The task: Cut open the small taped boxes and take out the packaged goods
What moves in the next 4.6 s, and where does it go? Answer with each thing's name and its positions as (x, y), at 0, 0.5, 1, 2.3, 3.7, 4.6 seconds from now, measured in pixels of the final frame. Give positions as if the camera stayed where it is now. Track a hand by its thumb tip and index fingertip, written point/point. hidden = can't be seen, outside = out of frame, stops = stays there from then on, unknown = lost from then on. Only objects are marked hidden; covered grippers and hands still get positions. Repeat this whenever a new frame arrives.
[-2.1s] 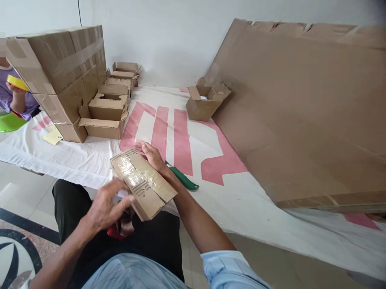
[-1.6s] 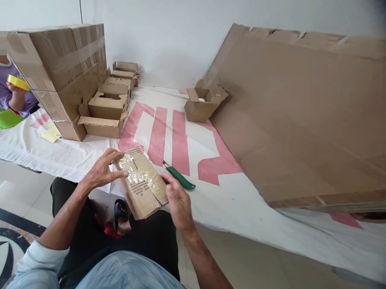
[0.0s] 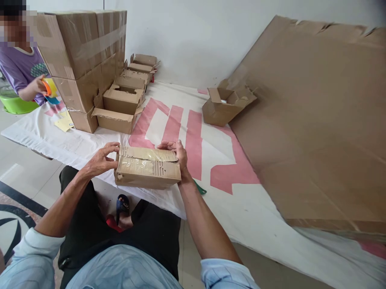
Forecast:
small taped cardboard box with blue-white label: (148, 167) (145, 166) (139, 164) (134, 167) (139, 170) (141, 169)
green utility knife: (200, 189) (193, 176) (190, 170) (121, 157) (146, 161) (144, 159)
left hand: (121, 165)/(122, 157) (117, 166)/(120, 161) (113, 165)/(119, 157) (113, 169)/(119, 159) (117, 172)/(120, 168) (117, 173)/(124, 159)
right hand: (180, 136)/(162, 145) (173, 162)/(176, 164) (191, 174)/(191, 176) (133, 157)/(130, 159) (152, 159)/(148, 163) (147, 159)/(147, 164)

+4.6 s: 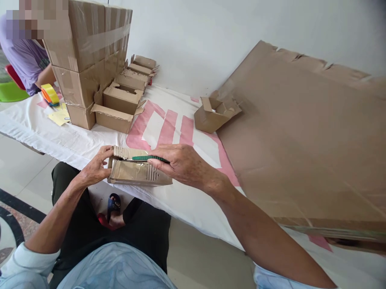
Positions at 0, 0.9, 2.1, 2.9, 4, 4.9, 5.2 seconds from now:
small taped cardboard box with blue-white label: (140, 168) (139, 165) (141, 161) (140, 167) (143, 166) (146, 166) (148, 167)
green utility knife: (148, 158) (162, 157) (190, 185) stops
left hand: (116, 171)/(123, 158) (115, 168)/(121, 154) (118, 159)/(120, 139) (120, 150)/(118, 142) (120, 151)/(121, 144) (124, 150)/(125, 142) (124, 152)/(126, 143)
right hand: (149, 158)/(148, 163) (165, 155)/(167, 159) (164, 163)/(162, 156) (157, 165)/(159, 159) (175, 152)/(166, 148) unknown

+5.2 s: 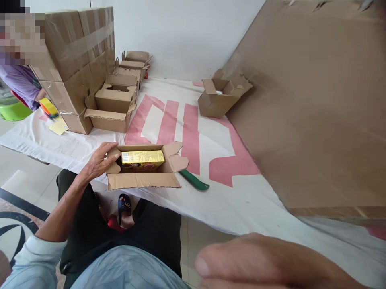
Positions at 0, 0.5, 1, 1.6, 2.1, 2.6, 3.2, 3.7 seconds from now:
small taped cardboard box with blue-white label: (144, 167) (142, 165) (141, 165) (140, 168) (135, 168) (137, 165) stops
yellow snack box: (143, 159) (144, 158) (146, 159) (142, 151) (135, 130) (136, 126) (130, 112) (130, 114)
left hand: (118, 155)/(120, 146) (126, 163)/(129, 153) (124, 163)/(128, 154) (123, 157)/(123, 152) (119, 141)/(115, 135) (120, 135)/(117, 131) (125, 130)/(121, 123) (125, 130)/(122, 126)

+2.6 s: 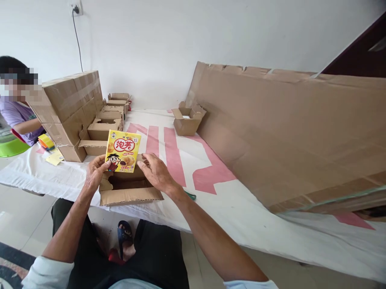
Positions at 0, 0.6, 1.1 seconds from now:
yellow snack box: (122, 152) (119, 142) (119, 143)
right hand: (137, 163)/(137, 158) (124, 147)/(122, 147) (124, 146)/(122, 147)

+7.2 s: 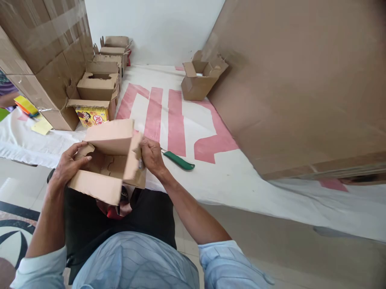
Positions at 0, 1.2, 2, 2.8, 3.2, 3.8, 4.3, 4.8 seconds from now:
small taped cardboard box with blue-white label: (109, 163) (116, 156) (97, 167) (145, 158) (161, 154) (167, 157) (159, 157) (157, 158)
right hand: (136, 135)/(134, 151) (120, 148)/(123, 132) (102, 157)/(102, 151) (153, 166)/(173, 145) (166, 170)/(182, 153) (192, 158)/(186, 153) (186, 156)/(177, 151) (182, 158)/(175, 152)

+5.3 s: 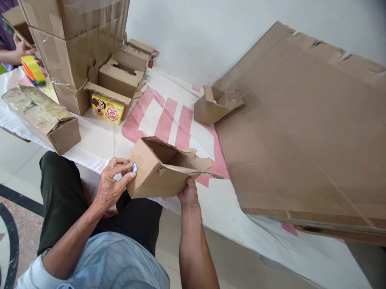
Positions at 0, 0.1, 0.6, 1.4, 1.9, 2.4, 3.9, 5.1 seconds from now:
left hand: (135, 172)/(136, 167) (136, 172)/(136, 168) (133, 171)/(137, 170) (128, 171)/(133, 174) (133, 183)/(139, 186) (119, 170)/(124, 172) (49, 87)/(44, 84) (38, 77)/(36, 75)
right hand: (187, 174)/(179, 164) (187, 175)/(179, 164) (187, 175)/(179, 164) (187, 176)/(180, 168) (190, 177)/(182, 170) (184, 177)/(181, 168) (178, 177)/(177, 169) (180, 176)/(178, 169)

